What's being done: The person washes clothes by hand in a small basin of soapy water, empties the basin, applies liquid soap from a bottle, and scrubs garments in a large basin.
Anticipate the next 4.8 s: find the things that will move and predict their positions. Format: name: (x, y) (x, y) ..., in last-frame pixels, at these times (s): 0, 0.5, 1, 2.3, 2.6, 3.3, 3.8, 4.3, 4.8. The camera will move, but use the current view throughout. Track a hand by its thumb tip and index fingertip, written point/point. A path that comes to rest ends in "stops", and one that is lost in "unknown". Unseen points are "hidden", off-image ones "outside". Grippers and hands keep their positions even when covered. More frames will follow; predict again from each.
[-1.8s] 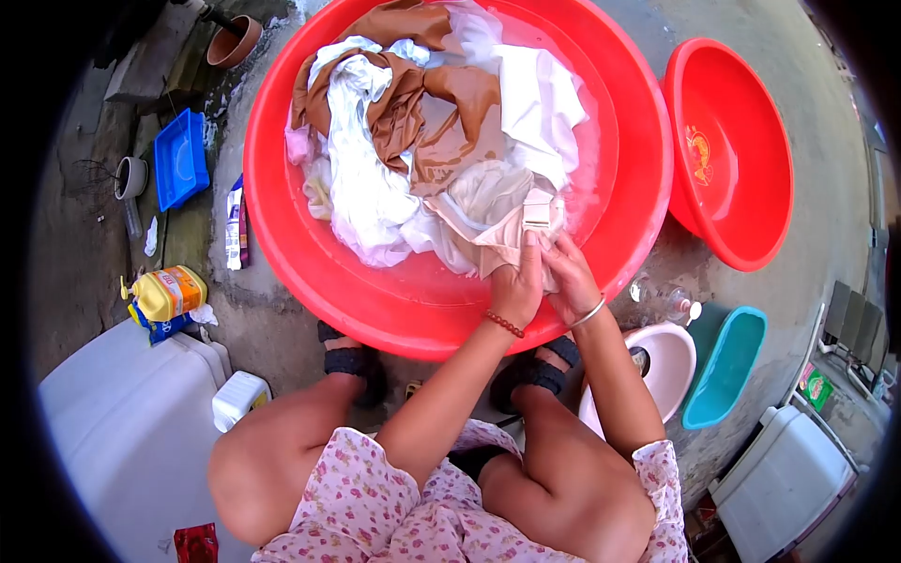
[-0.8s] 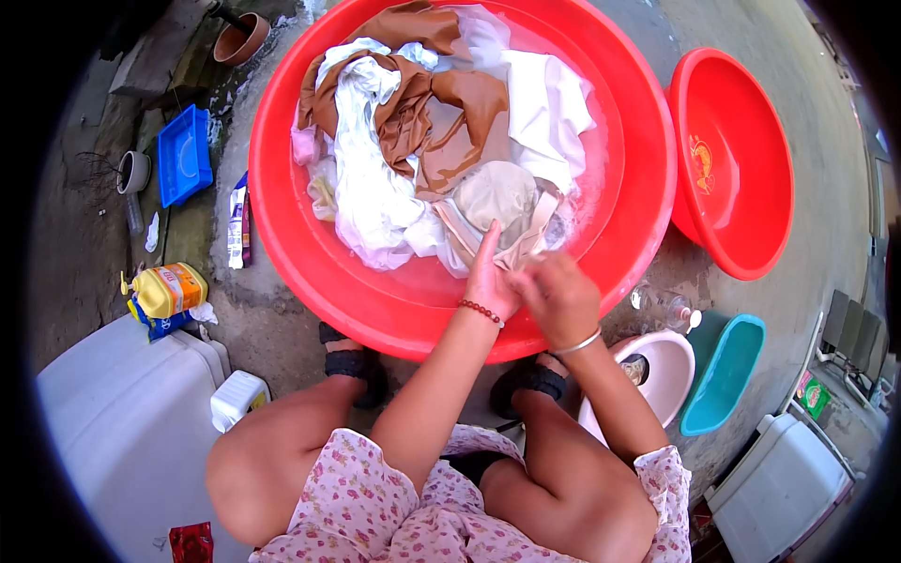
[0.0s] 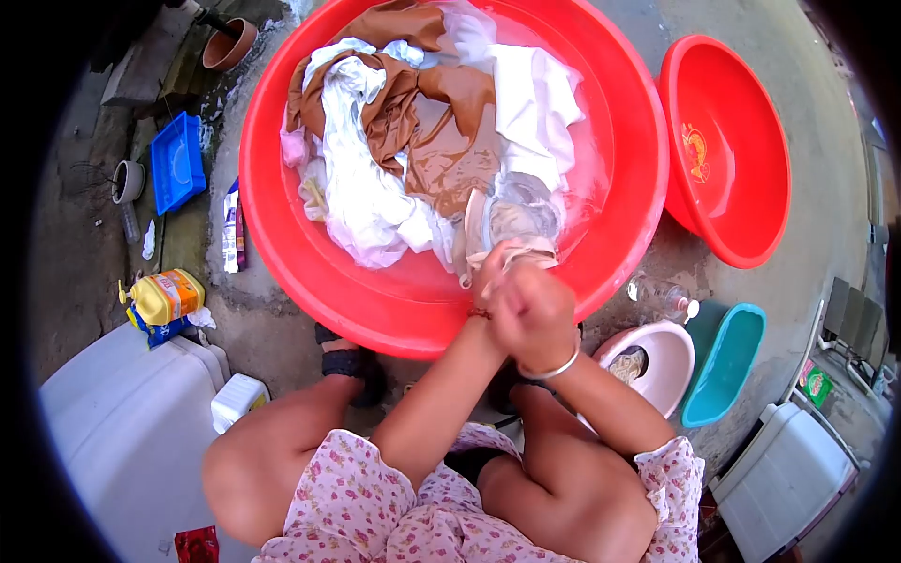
pale pink bra: (507, 229) (482, 208) (482, 220) (463, 224) (475, 227) (466, 230) (488, 247) (491, 238) (482, 232)
left hand: (514, 243)/(525, 246) (520, 244)/(520, 239) (504, 236)/(525, 236) (489, 226)/(506, 205) (499, 224)/(521, 204) (491, 226)/(514, 207) (513, 235)/(535, 221) (503, 216)/(531, 201) (521, 233)/(543, 233)
right hand: (501, 280)/(523, 299) (542, 224)/(533, 220) (510, 237)/(524, 236) (497, 271)/(492, 229) (513, 267)/(508, 233) (517, 276)/(504, 237) (537, 244)/(530, 210) (551, 263)/(541, 236) (502, 273)/(530, 285)

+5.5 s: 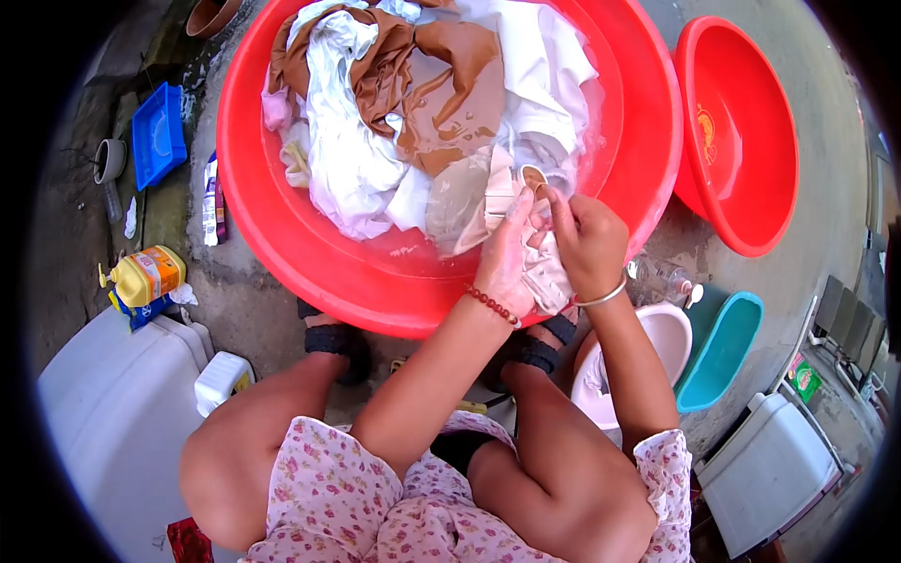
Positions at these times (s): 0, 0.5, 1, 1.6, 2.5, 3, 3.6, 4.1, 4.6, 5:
pale pink bra: (493, 211) (488, 201) (493, 205) (491, 205) (489, 205) (523, 212) (498, 201) (509, 204) (526, 206) (505, 203)
left hand: (520, 188)/(537, 196) (537, 204)/(543, 194) (534, 217)/(547, 217) (530, 209)/(536, 210) (531, 226)/(538, 228) (519, 182)/(538, 173) (520, 200)/(534, 182) (526, 203)/(547, 203) (517, 196)/(550, 212) (529, 212)/(570, 207)
right hand: (556, 195)/(568, 228) (520, 240)/(543, 269) (527, 231)/(536, 258) (508, 250)/(521, 280) (529, 229)/(542, 261) (623, 173)/(593, 216) (529, 233)/(546, 265) (539, 233)/(555, 266) (638, 209)/(633, 209) (551, 237)/(551, 199)

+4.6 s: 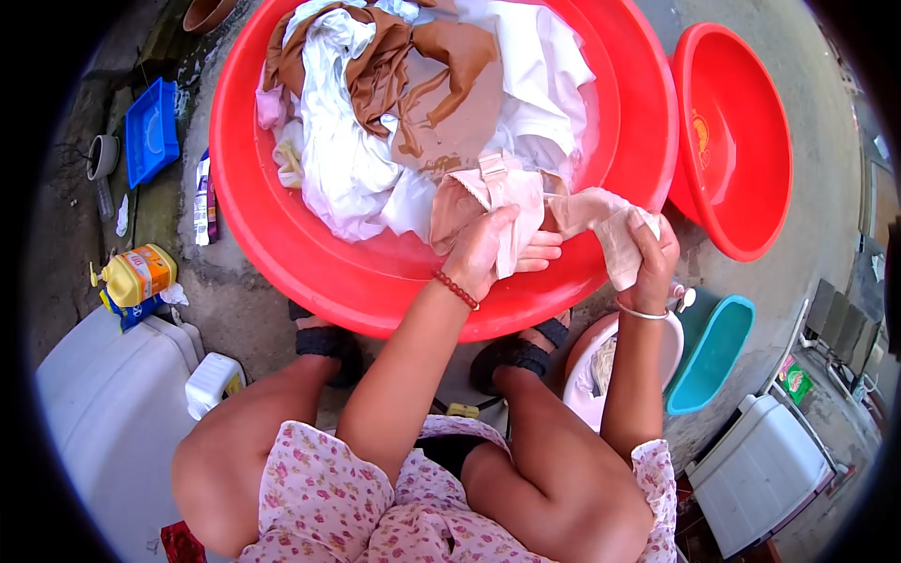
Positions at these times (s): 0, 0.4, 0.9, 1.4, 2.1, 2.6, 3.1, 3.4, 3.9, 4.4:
pale pink bra: (521, 210) (500, 206) (504, 205) (479, 207) (484, 207) (488, 204) (483, 207) (492, 207) (507, 209) (507, 214)
left hand: (512, 200)/(544, 216) (525, 216)/(565, 211) (488, 204)/(535, 199) (485, 206)/(519, 179) (505, 213)/(535, 188) (506, 215)/(548, 197) (501, 216)/(545, 199) (505, 212)/(540, 195) (530, 255)/(525, 255) (573, 285)/(578, 266)
right hand: (634, 214)/(628, 214) (545, 241)/(546, 203) (510, 267)/(501, 230) (514, 226)/(511, 188) (526, 215)/(519, 189) (516, 237)/(505, 209) (508, 248)/(498, 217) (483, 270)/(470, 234) (595, 212)/(558, 207) (551, 234)/(548, 200)

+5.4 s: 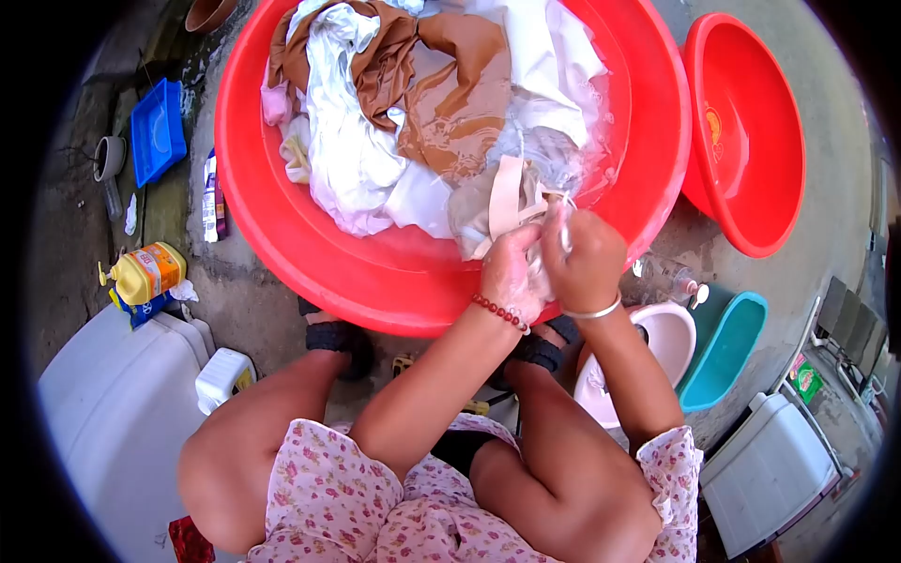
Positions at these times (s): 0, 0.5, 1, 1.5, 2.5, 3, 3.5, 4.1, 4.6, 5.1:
pale pink bra: (507, 207) (506, 193) (482, 165) (480, 183) (496, 198) (504, 203) (473, 187) (452, 166) (464, 178) (478, 189)
left hand: (540, 218)/(553, 213) (527, 202)/(535, 188) (524, 195)/(541, 192) (520, 204)/(527, 199) (522, 215)/(529, 223) (523, 216)/(545, 218) (490, 169)/(473, 156) (483, 167)/(507, 169) (505, 200)/(524, 192) (503, 192)/(522, 186)
right hand: (534, 235)/(548, 240) (521, 262)/(526, 275) (568, 193)/(574, 191) (508, 235)/(528, 254) (510, 243)/(526, 262) (514, 251)/(523, 268) (547, 164)/(555, 193) (464, 264)/(478, 258) (502, 210)/(512, 223) (495, 237)/(511, 253)

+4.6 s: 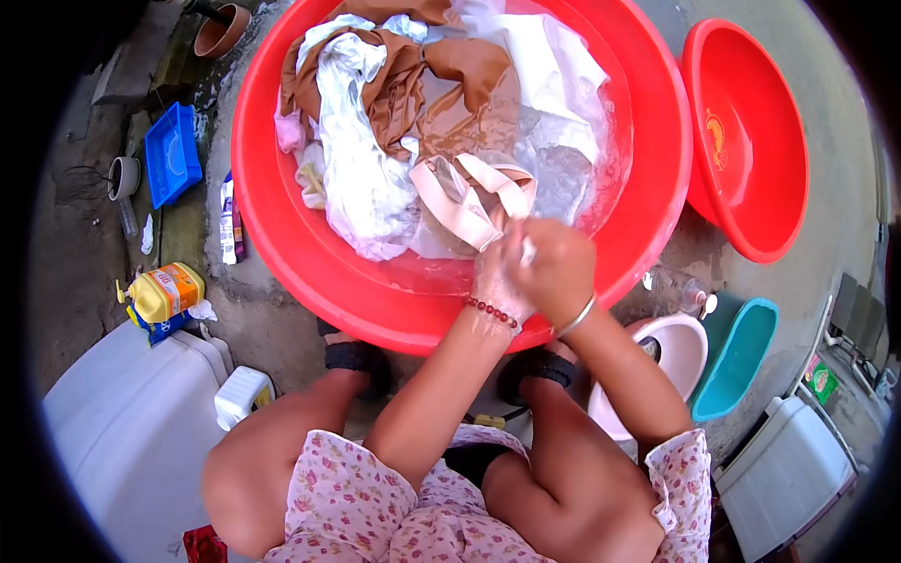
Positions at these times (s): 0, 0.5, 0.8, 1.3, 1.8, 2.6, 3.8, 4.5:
pale pink bra: (474, 204) (488, 214) (506, 218) (493, 207) (499, 221) (507, 220) (501, 208) (512, 221)
left hand: (514, 223)/(532, 215) (512, 215)/(530, 209) (522, 209)/(550, 191) (520, 220)/(551, 189) (517, 224)/(561, 199) (515, 232)/(545, 196) (520, 213)/(552, 187) (530, 227)/(567, 197)
right hand: (511, 235)/(521, 245) (505, 260)/(521, 274) (579, 183)/(586, 203) (527, 244)/(522, 203) (526, 233)/(526, 182) (529, 241)/(536, 187) (538, 243)/(530, 199) (541, 246)/(547, 192)

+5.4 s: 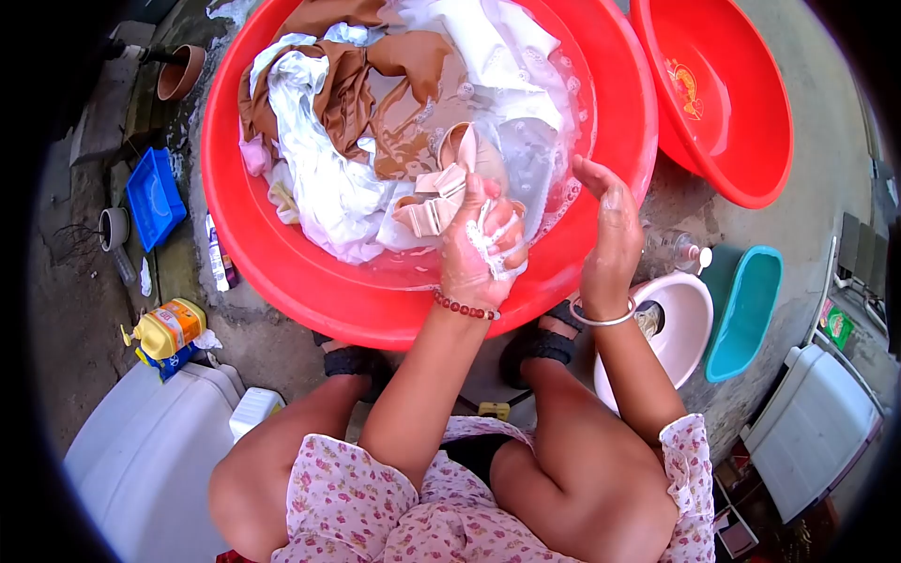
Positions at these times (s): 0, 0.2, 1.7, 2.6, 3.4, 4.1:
pale pink bra: (459, 194) (455, 194) (430, 178) (435, 187) (486, 191) (458, 173)
left hand: (465, 179)/(490, 192) (458, 181)/(481, 211) (484, 181)/(496, 185) (460, 174)/(468, 184) (521, 206)/(519, 196) (402, 184)/(399, 161)
right hand: (615, 192)/(590, 165) (579, 200)/(561, 179) (511, 172)/(516, 168) (505, 175)/(519, 177) (533, 136)/(544, 153) (530, 165)/(528, 164)

